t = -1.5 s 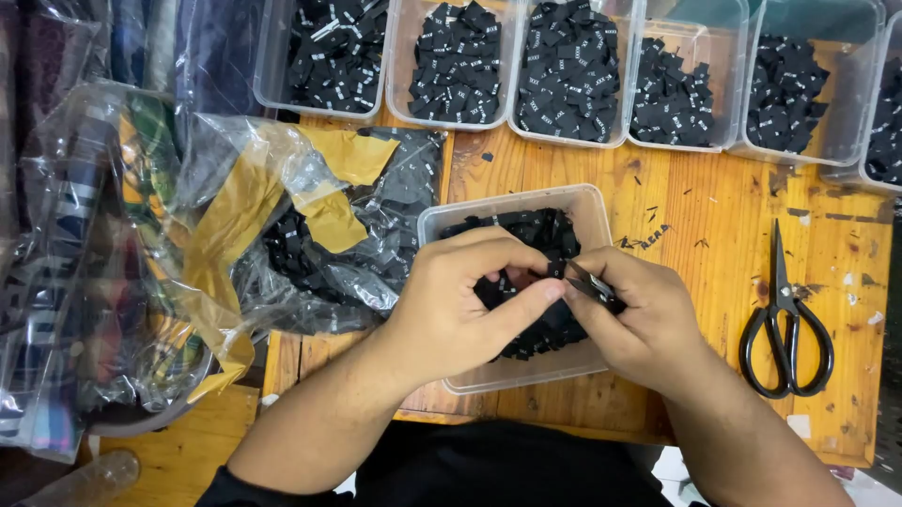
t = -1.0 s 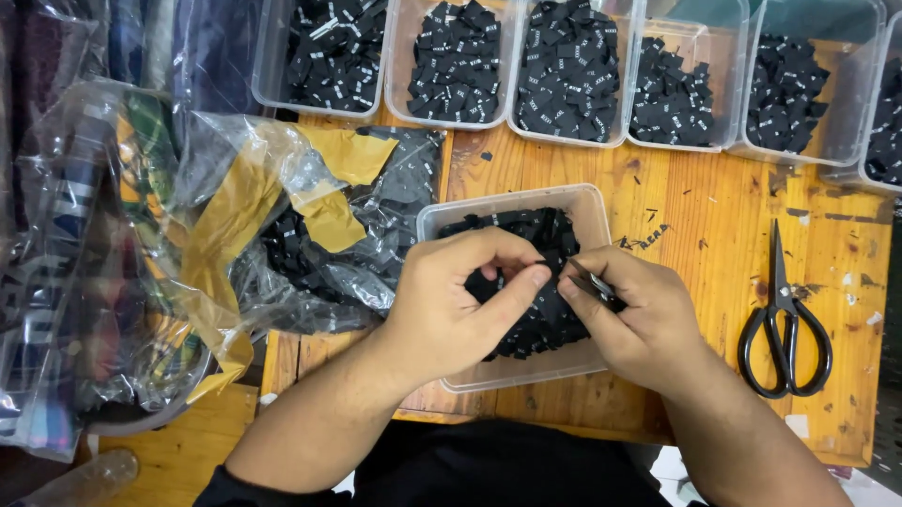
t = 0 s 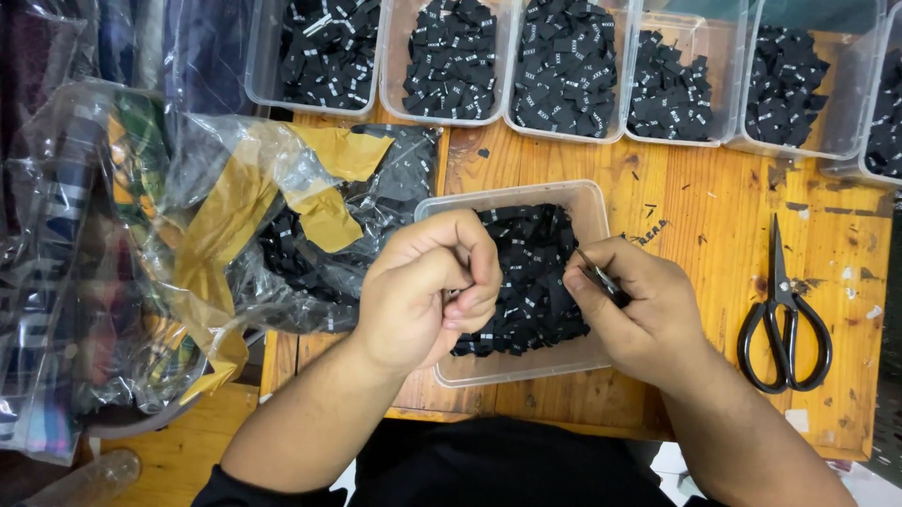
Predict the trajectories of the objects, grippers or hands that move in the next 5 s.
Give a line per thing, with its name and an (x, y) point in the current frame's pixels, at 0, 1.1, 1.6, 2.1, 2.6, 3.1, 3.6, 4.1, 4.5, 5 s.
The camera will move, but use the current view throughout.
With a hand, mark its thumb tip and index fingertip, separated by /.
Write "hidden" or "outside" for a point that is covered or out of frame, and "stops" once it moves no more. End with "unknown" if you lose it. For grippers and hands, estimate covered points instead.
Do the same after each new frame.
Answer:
small black thread snips: (605, 282) (604, 288) (593, 287) (598, 285) (599, 289) (596, 290) (589, 292) (598, 290) (608, 280) (609, 280)
bunch of small black size labels: (454, 292) hidden hidden hidden hidden hidden hidden hidden (487, 280) (477, 268)
left hand: (464, 290)/(476, 280) (547, 284)/(541, 289) (542, 275)/(543, 301) (542, 285)/(550, 286) (539, 284)/(548, 282) (540, 284)/(553, 280) (550, 289)/(553, 289) (535, 279)/(524, 284) (508, 276)/(499, 288) (525, 277)/(514, 271)
right hand: (576, 274)/(575, 286) (571, 286)/(570, 281) (557, 290)/(569, 283) (570, 285)/(570, 286) (559, 284)/(566, 293) (559, 287)/(564, 295) (550, 291)/(560, 299) (559, 288)/(567, 294) (568, 283)/(577, 283) (568, 281)/(566, 279)

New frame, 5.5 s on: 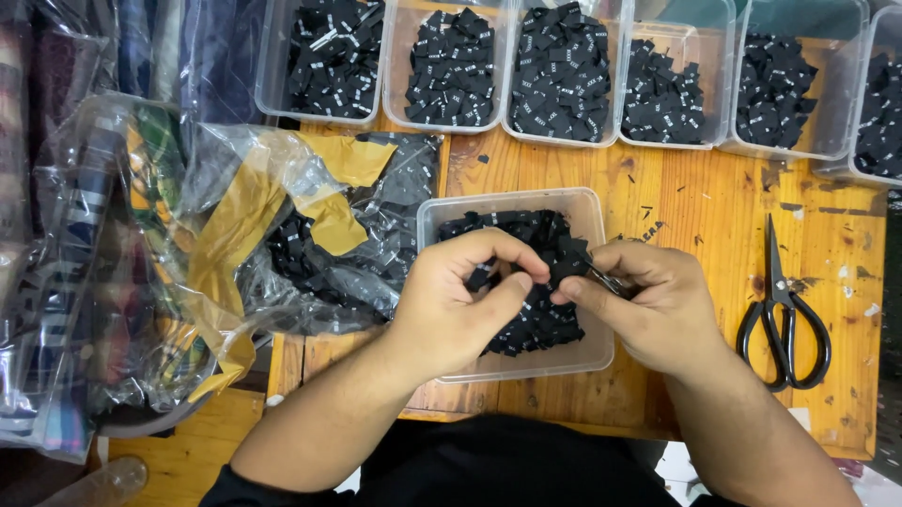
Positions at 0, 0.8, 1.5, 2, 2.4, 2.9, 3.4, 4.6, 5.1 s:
small black thread snips: (605, 279) (606, 286) (603, 281) (603, 280) (604, 277) (609, 292) (598, 289) (631, 296) (629, 297)
bunch of small black size labels: (481, 277) (494, 289) (492, 291) (489, 285) (489, 288) (496, 293) (497, 290) hidden (502, 304)
left hand: (529, 275)/(548, 266) (551, 288)/(553, 283) (536, 281)/(535, 284) (537, 275)/(539, 278) (543, 278)/(552, 273) (546, 293)/(553, 290) (542, 286)/(545, 286) (535, 281)/(563, 285) (524, 287)/(552, 260)
right hand: (559, 282)/(568, 285) (552, 287)/(573, 301) (566, 283)/(564, 286) (568, 283)/(568, 286) (572, 279)/(579, 280) (559, 302)/(565, 280) (550, 289)/(551, 282) (569, 299)/(585, 265) (566, 293)/(584, 268)

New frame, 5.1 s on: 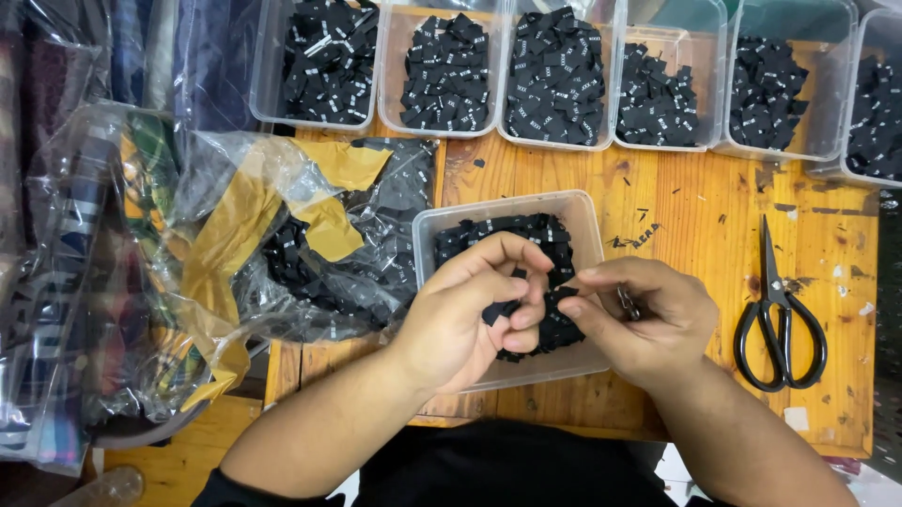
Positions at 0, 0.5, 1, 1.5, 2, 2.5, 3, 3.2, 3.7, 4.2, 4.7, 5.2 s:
small black thread snips: (627, 301) (628, 311) (623, 308) (627, 304) (625, 288) (618, 290) (626, 276) (628, 277) (642, 260) (660, 257) (639, 275) (615, 295)
bunch of small black size labels: (500, 310) (505, 308) (502, 302) (499, 297) (492, 301) (484, 291) (492, 291) (496, 291) (490, 295) (488, 298) (499, 307) (502, 309)
small black fabric label: hidden hidden hidden hidden hidden hidden hidden (548, 257) (594, 251) (608, 258) (582, 281) (563, 291)
left hand: (522, 293)/(550, 265) (522, 260)/(562, 256) (522, 268)/(555, 272) (549, 271)/(567, 263) (559, 294)/(558, 274) (539, 272)/(546, 267) (521, 272)/(539, 264) (543, 268)/(546, 239) (547, 279)/(548, 273) (543, 285)/(562, 274) (567, 303)/(576, 305) (570, 308)/(565, 316)
right hand: (564, 298)/(582, 273) (562, 306)/(581, 283) (564, 302)/(578, 275) (569, 298)/(583, 271) (577, 281)/(589, 251) (577, 285)/(581, 251) (584, 271)/(589, 226) (587, 270)/(595, 228) (593, 259)/(597, 242) (613, 265)/(616, 256) (596, 286)/(595, 281) (575, 299)/(572, 284)

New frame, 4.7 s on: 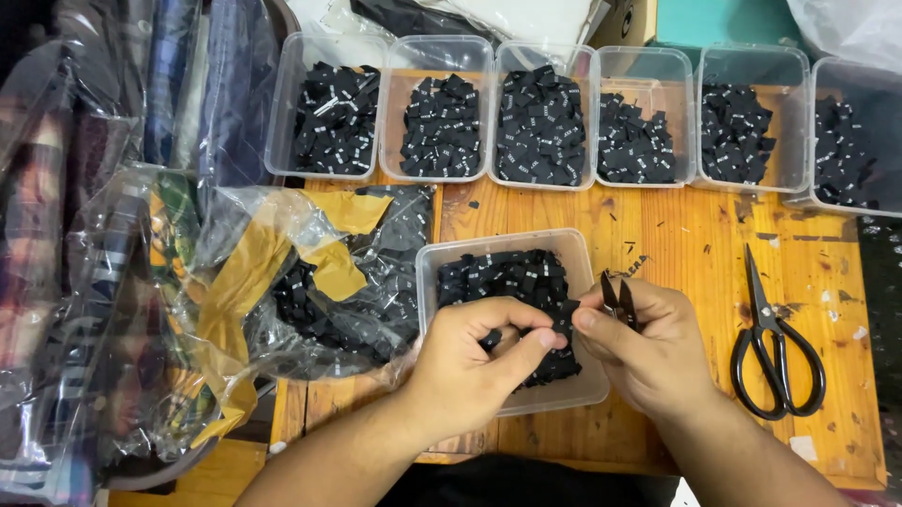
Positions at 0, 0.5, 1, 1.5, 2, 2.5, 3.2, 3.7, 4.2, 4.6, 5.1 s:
small black thread snips: (620, 306) (601, 325) (601, 326) (612, 328) (616, 333) (611, 327) (592, 316) (578, 328) (577, 333) stops
bunch of small black size labels: (490, 339) (492, 341) (493, 340) (496, 341) (500, 342) (489, 332) (471, 316) (479, 327) (479, 331) stops
small black fabric label: (567, 313) (551, 323) (543, 318) (556, 321) (551, 329) (569, 326) (521, 291) (535, 307) (534, 313) stops
left hand: (553, 333)/(562, 336) (555, 338)/(551, 345) (542, 331)/(541, 333) (537, 327)/(552, 332) (549, 336)/(551, 332) (561, 343)/(571, 328) (514, 300)/(516, 295) (524, 313)/(525, 313) (526, 316)/(525, 316) (531, 317)/(533, 321) (533, 324)/(531, 320)
right hand: (581, 317)/(580, 313) (563, 330)/(560, 316) (556, 337)/(563, 334) (564, 333)/(574, 326) (560, 335)/(563, 319) (573, 340)/(571, 327) (584, 332)/(560, 302) (575, 341)/(544, 326) (573, 346)/(544, 331) stops

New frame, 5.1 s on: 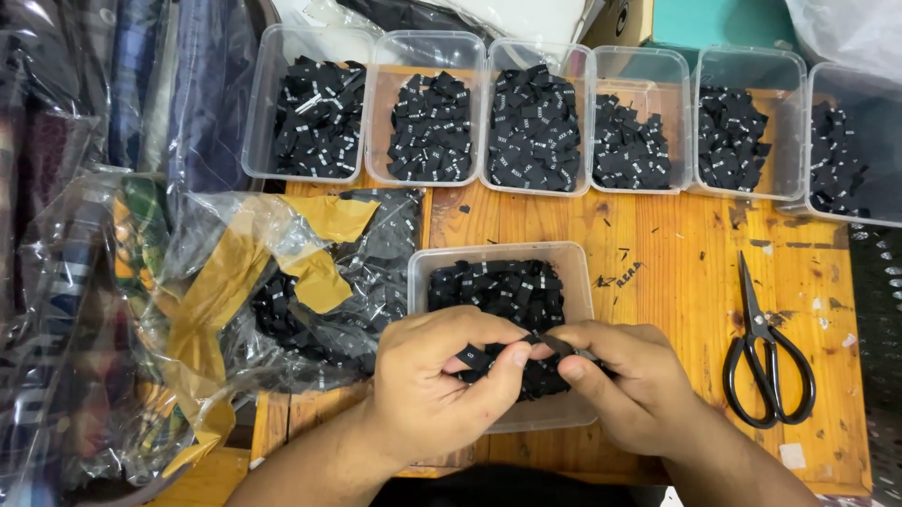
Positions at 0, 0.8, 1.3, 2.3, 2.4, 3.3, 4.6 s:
small black thread snips: (572, 352) (574, 358) (574, 358) (575, 356) (575, 356) (598, 326) (596, 322)
bunch of small black size labels: (474, 358) (483, 370) (484, 370) (485, 369) (485, 369) hidden (369, 263)
left hand: (526, 346)/(525, 342) (531, 355)/(531, 355) (533, 356)/(530, 356) (533, 352)/(533, 355) (535, 352)/(531, 355) (294, 164)/(294, 157) (379, 220)/(397, 180)
right hand: (568, 365)/(540, 349) (572, 374)/(542, 351) (567, 375)/(540, 357) (568, 374)/(542, 355) (566, 373)/(540, 356) (591, 338)/(558, 313) (593, 339)/(558, 312)

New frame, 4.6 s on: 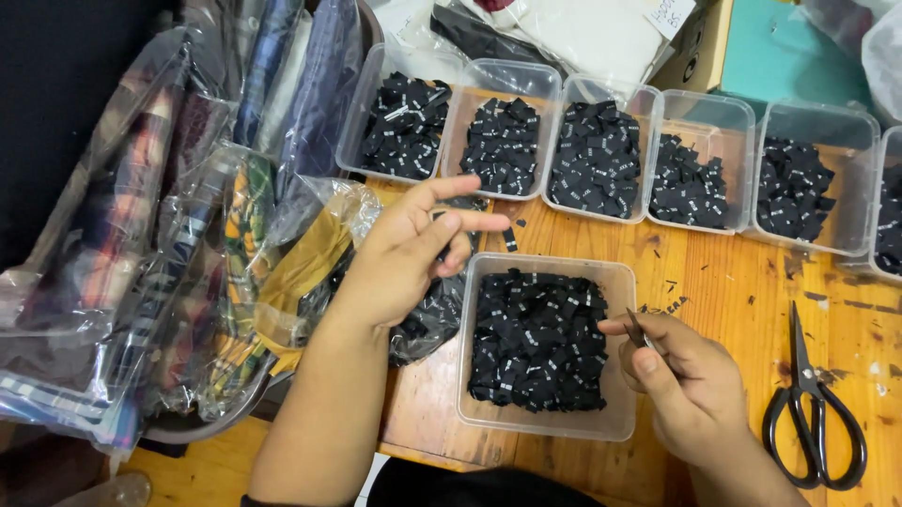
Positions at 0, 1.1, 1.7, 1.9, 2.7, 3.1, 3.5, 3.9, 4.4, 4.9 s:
small black thread snips: (645, 339) (618, 363) (660, 332) (654, 333) (667, 336) (666, 342) (663, 348) (632, 359) (613, 354) (613, 355)
bunch of small black size labels: (443, 253) hidden (526, 330) (525, 337) (527, 343) (527, 346) (521, 340) stops
left hand: (460, 216)/(477, 185) (566, 332)/(597, 281) (585, 333)/(594, 327) (590, 341)/(595, 339) (575, 335)/(602, 331) (593, 346)/(602, 338) (587, 340)/(595, 325) (587, 339)/(588, 333) stops
right hand: (641, 353)/(608, 326) (566, 362)/(570, 345) (613, 343)/(617, 351) (604, 342)/(613, 343) (621, 335)/(621, 344) (613, 338)/(615, 343) (611, 342)/(613, 338) (623, 369)/(594, 343) (607, 369)/(593, 349) (605, 370)/(593, 347)

